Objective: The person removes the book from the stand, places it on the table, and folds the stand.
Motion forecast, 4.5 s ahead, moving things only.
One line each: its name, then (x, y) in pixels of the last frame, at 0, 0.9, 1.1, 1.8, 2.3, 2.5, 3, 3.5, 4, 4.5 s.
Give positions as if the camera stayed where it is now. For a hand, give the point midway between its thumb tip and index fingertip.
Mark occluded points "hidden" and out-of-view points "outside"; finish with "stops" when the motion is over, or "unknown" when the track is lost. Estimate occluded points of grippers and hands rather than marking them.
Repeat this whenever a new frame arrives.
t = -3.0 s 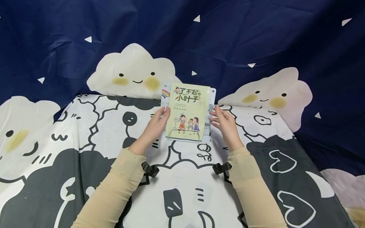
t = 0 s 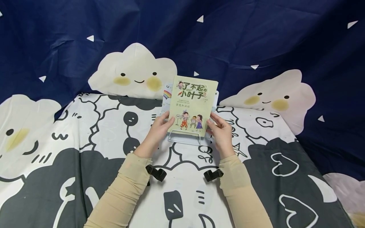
light green children's book: (191, 106) (194, 102) (192, 104) (193, 105) (194, 105) (193, 105) (193, 110) (192, 120) (187, 130) (177, 135)
left hand: (178, 113) (175, 112) (175, 112) (174, 112) (175, 110) (175, 109) (174, 112) (173, 122) (171, 134) (164, 140)
right hand: (213, 116) (217, 112) (216, 113) (217, 112) (219, 110) (219, 110) (217, 118) (215, 127) (210, 136) (200, 142)

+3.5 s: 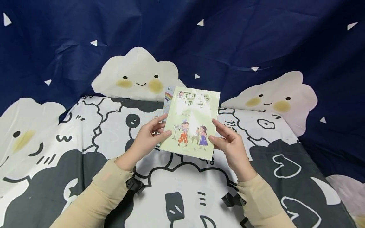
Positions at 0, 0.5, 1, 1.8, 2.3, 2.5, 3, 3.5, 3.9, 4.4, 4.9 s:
light green children's book: (192, 122) (188, 131) (178, 136) (156, 138) (144, 137) (141, 137) (131, 137) (129, 140) (128, 142) (126, 144) (125, 146)
left hand: (174, 123) (172, 136) (165, 142) (144, 136) (131, 134) (128, 134) (118, 135) (116, 137) (115, 138) (114, 139) (114, 142)
right hand: (216, 128) (211, 137) (201, 143) (178, 144) (166, 142) (163, 142) (153, 143) (148, 146) (147, 149) (147, 152) (146, 155)

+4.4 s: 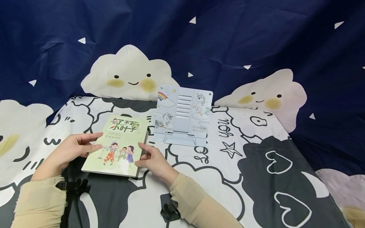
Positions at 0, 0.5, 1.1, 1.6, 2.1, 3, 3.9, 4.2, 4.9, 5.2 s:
light green children's book: (119, 146) (117, 148) (115, 150) (114, 150) stops
left hand: (106, 141) (106, 144) (106, 145) (106, 145) (105, 146) (105, 146) (123, 125) (134, 123) (157, 123) (161, 118)
right hand: (141, 153) (140, 156) (138, 159) (137, 158) (138, 159) (141, 156) (170, 131) (184, 124) (206, 117) (213, 116)

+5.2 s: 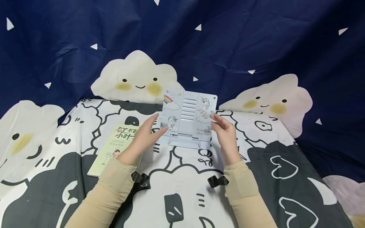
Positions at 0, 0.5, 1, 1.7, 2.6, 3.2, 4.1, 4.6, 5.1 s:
left hand: (166, 120) (168, 118) (167, 115) (169, 117) (170, 118) (170, 117) (184, 129) unknown
right hand: (217, 119) (221, 121) (221, 123) (217, 125) (220, 125) (219, 126) (220, 126) (220, 126) (218, 130)

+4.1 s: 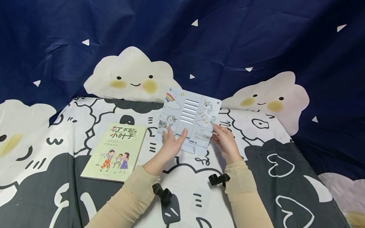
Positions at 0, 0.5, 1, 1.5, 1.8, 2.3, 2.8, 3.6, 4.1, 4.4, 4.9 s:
right hand: (217, 124) (217, 125) (215, 129) (213, 131) (211, 134) (212, 133) (210, 134) (208, 139) (205, 146) (204, 146) (204, 143)

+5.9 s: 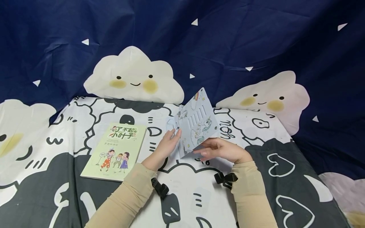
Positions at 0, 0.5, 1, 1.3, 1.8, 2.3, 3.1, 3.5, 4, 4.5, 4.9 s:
light blue unicorn book stand: (194, 125) (195, 125) (195, 125) (195, 125) (195, 124) (193, 123) (186, 125) (184, 127) (181, 128) stops
left hand: (182, 129) (182, 129) (185, 130) (193, 132) (196, 138) (196, 138) (190, 125) (180, 115) (175, 111) (173, 110) (169, 109)
right hand: (202, 149) (202, 149) (205, 149) (208, 146) (216, 143) (220, 138) (220, 135) (221, 132) (217, 131) (209, 135) (205, 138)

